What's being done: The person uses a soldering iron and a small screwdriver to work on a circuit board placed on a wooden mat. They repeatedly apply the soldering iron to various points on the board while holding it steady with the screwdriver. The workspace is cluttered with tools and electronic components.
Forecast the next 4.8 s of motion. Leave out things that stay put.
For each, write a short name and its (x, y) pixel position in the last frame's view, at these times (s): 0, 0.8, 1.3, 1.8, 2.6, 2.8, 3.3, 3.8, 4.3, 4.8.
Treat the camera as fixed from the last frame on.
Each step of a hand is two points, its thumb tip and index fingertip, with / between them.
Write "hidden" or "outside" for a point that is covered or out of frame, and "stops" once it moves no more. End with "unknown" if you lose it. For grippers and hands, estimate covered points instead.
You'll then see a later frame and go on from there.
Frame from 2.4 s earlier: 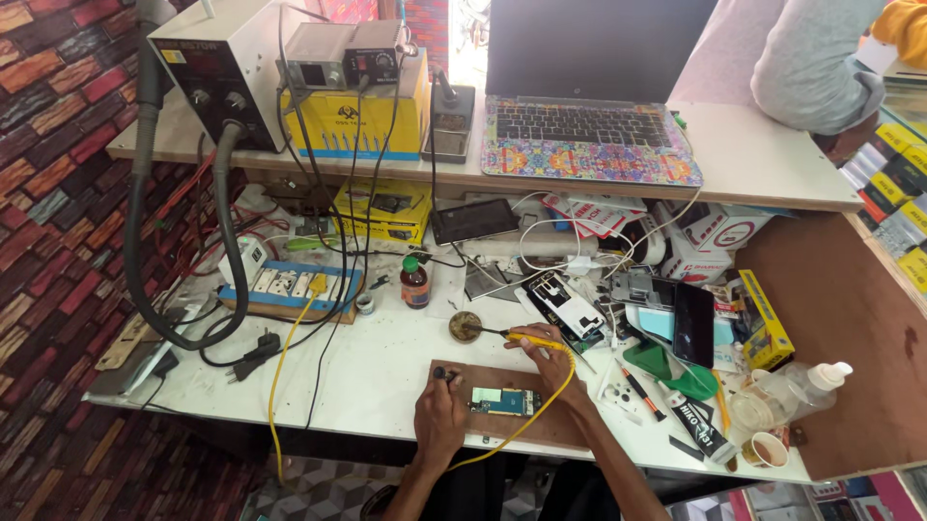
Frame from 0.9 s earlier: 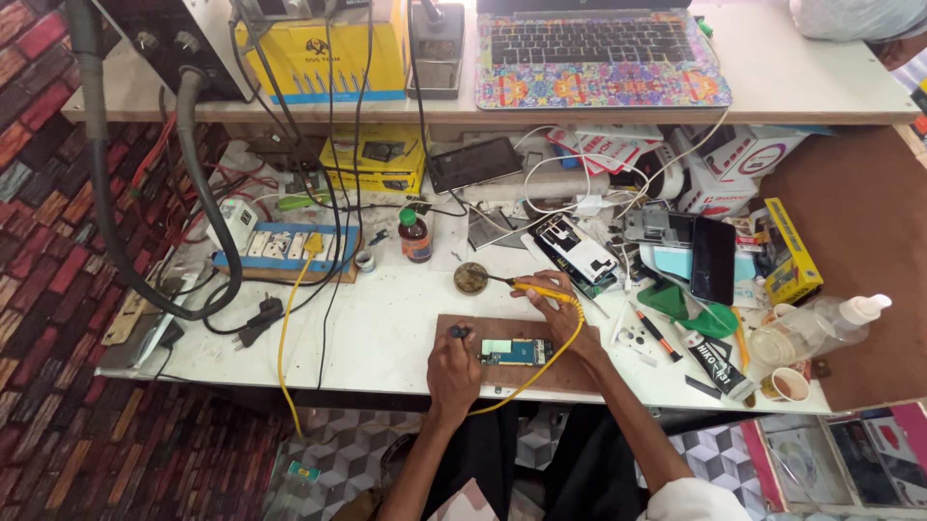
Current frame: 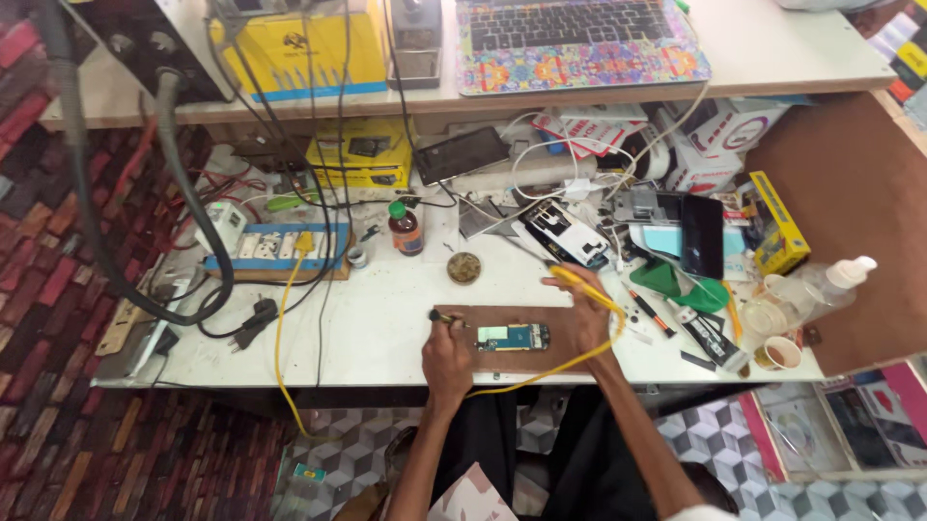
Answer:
yellow soldering iron: (568, 278) (630, 338) (628, 337) (630, 341) (621, 334) (620, 336) (615, 334) (620, 322) (626, 321) (612, 318)
small black-capped screwdriver: (443, 320) (470, 305) (466, 304) (469, 306) (471, 305) stops
left hand: (456, 321)/(457, 318) (479, 310)/(483, 318) (476, 311)/(479, 317) (474, 311)/(479, 317) (476, 316)/(481, 319) stops
right hand: (576, 283)/(565, 264) (669, 337)/(639, 330) (656, 333)/(634, 337) (656, 333)/(638, 338) (645, 325)/(621, 333) (645, 327)/(624, 335) (641, 326)/(621, 332) (644, 312)/(625, 320) (647, 309)/(626, 317) (638, 303)/(614, 312)

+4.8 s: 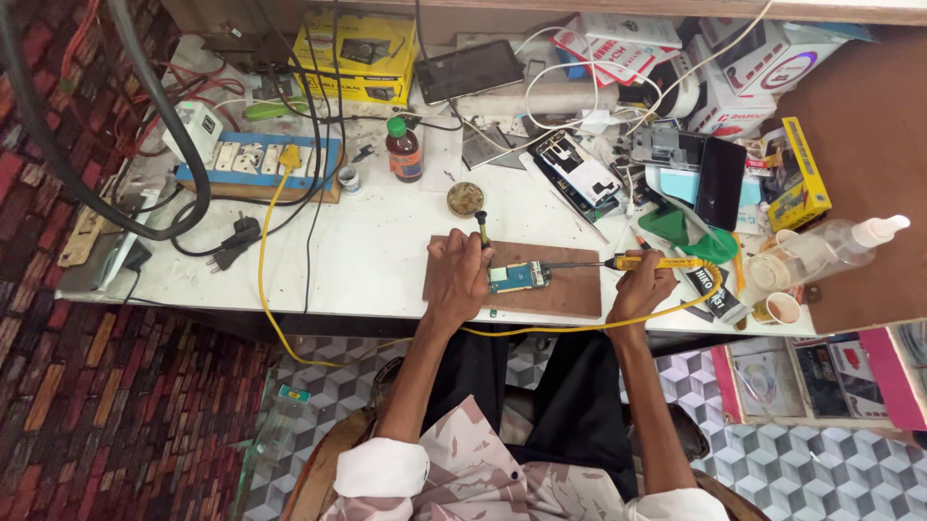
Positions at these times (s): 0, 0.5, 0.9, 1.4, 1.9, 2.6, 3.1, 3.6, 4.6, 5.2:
yellow soldering iron: (626, 262) (613, 255) (619, 268) (616, 270) (613, 265) (611, 264) (624, 276) (629, 286) (624, 293) (614, 285)
small black-capped screwdriver: (484, 234) (485, 239) (458, 237) (479, 249) stops
left hand: (490, 251)/(487, 253) (486, 256)/(489, 255) (468, 243)/(475, 241) (478, 259)/(483, 257) stops
right hand: (656, 249)/(628, 256) (637, 234)/(615, 244) (647, 248)/(624, 257) (642, 251)/(623, 261) (630, 248)/(618, 261) (627, 245)/(617, 260) (646, 266)/(628, 277) (648, 278)/(633, 288) (626, 303)/(625, 289) (615, 283)/(618, 287)

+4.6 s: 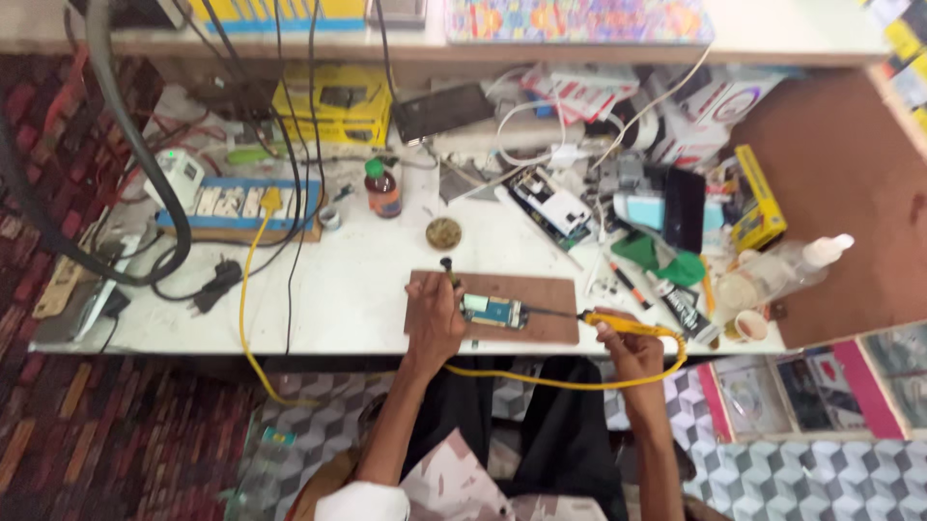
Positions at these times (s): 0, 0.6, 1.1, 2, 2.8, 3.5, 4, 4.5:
yellow soldering iron: (598, 318) (588, 312) (588, 322) (573, 320) (580, 320) (617, 313) stops
right hand: (600, 328)/(599, 315) (588, 309)/(592, 314) (581, 322)/(589, 311) (572, 321)/(582, 310) (585, 314)/(587, 315) (645, 317)/(636, 314) (642, 316)/(624, 310) (641, 319)/(627, 309)

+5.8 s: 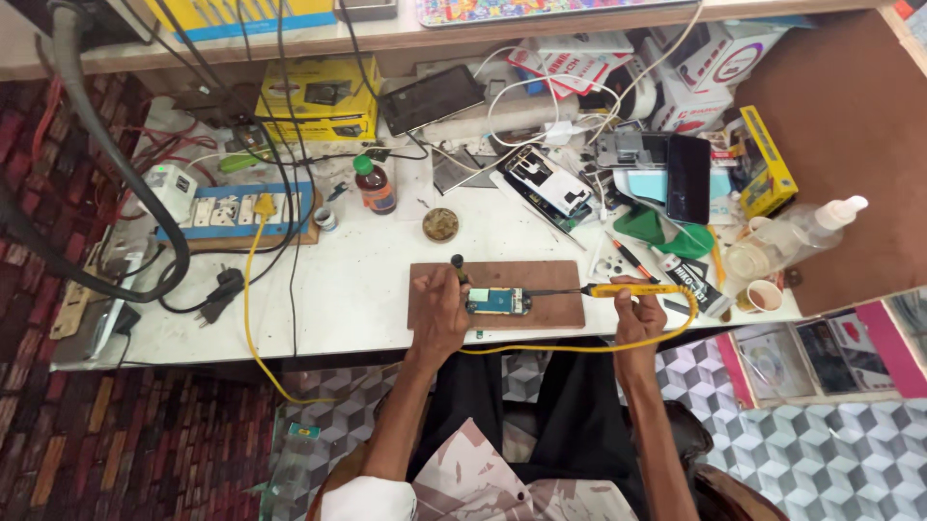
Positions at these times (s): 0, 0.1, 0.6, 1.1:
yellow soldering iron: (603, 289) (600, 293) (587, 279) (582, 281)
right hand: (622, 287)/(615, 283) (617, 290)/(611, 286) (584, 275)/(590, 276) (574, 274)/(590, 278)

